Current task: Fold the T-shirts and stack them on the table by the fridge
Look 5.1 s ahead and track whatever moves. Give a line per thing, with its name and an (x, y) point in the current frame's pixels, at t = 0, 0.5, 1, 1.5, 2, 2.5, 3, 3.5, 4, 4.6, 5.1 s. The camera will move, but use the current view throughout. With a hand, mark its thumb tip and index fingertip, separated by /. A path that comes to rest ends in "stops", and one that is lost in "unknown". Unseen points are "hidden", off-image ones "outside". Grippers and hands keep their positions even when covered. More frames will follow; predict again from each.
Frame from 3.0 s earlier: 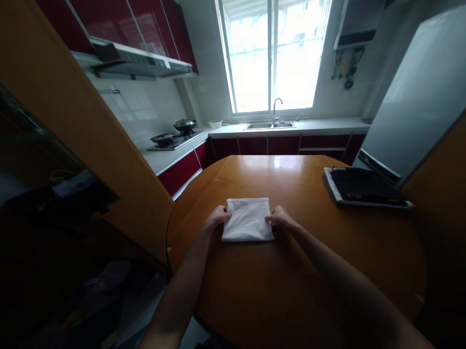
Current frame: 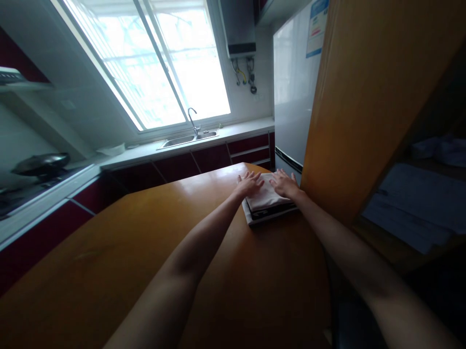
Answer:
white T-shirt: (266, 193) (266, 193) (266, 193) (266, 193) (266, 193) (266, 193) (266, 193) (266, 193) (265, 190) (160, 298) (190, 283)
left hand: (263, 181)/(260, 172) (272, 206)/(268, 193) (200, 240)/(196, 225) (165, 304)/(168, 279) unknown
right hand: (269, 180)/(271, 174) (278, 195)/(281, 186) (218, 237)/(221, 220) (175, 292)/(180, 267) (171, 301)/(175, 276) (171, 301)/(174, 276) (170, 301)/(173, 277) (228, 225)/(228, 212) (257, 204)/(259, 208) (154, 273)/(167, 272) (181, 250)/(186, 249)

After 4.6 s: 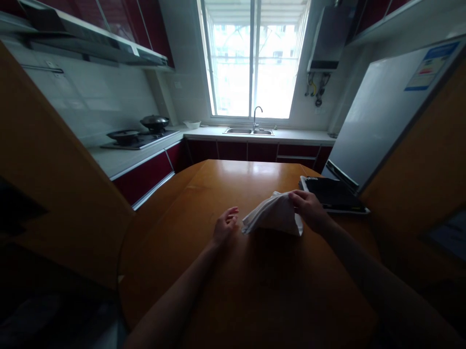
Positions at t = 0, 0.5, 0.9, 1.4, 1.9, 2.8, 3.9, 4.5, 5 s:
white T-shirt: (275, 214) (274, 221) (272, 219) (256, 213) (242, 231) (251, 217) (229, 172) (239, 167) (243, 184)
left hand: (237, 217)/(238, 209) (256, 241)/(259, 225) (252, 223)/(253, 222) (238, 214)/(235, 213) (189, 203)/(186, 204) (210, 205)/(209, 204) (209, 130)/(212, 140) (189, 178)/(184, 181) (208, 203)/(208, 199)
right hand: (288, 195)/(286, 201) (278, 197)/(278, 199) (254, 235)/(260, 240) (267, 216)/(270, 232) (288, 208)/(287, 222) (285, 213)/(281, 215) (278, 222)/(273, 224) (275, 224)/(272, 227) (287, 216)/(284, 218)

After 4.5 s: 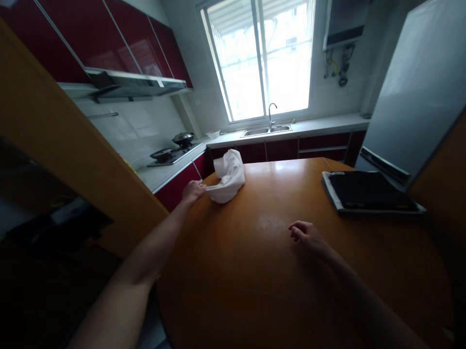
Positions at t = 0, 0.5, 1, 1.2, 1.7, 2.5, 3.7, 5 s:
white T-shirt: (229, 178) (226, 199) stops
black T-shirt with yellow and white print: (370, 191) (370, 191) (369, 190) (353, 205) (283, 264) (215, 187) (234, 174) (234, 174)
plain black T-shirt: hidden hidden hidden (378, 189) (378, 189) (378, 189) (250, 182) (218, 199)
white T-shirt: (333, 195) (333, 195) (333, 195) (333, 195) (333, 195) (333, 195) (333, 195) (349, 209)
dark gray T-shirt: hidden hidden hidden hidden hidden hidden (391, 213) (402, 209)
left hand: (207, 186)/(203, 189) (226, 208)/(227, 204) (216, 215)/(217, 211) (239, 211)/(242, 209) (266, 234)/(270, 232) (206, 207)/(206, 204) (231, 148)/(231, 151) (267, 208)/(269, 209)
right hand: (291, 229)/(289, 232) (307, 220)/(303, 221) (352, 199)/(351, 199) (315, 207)/(315, 209) (313, 207)/(309, 212) (344, 205)/(346, 197) (297, 223)/(285, 231) (306, 217)/(306, 221)

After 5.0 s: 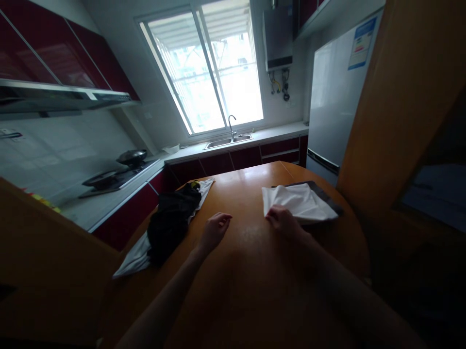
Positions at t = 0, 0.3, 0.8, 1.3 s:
white T-shirt: (299, 204) (273, 244) (226, 178) hidden
dark gray T-shirt: (325, 197) (299, 211) stops
left hand: (231, 219)/(234, 219) (259, 252)/(264, 240) (173, 145)/(180, 147) unknown
right hand: (267, 219)/(268, 222) (242, 302)/(235, 300) (262, 236)/(254, 240) (255, 234)/(252, 238)

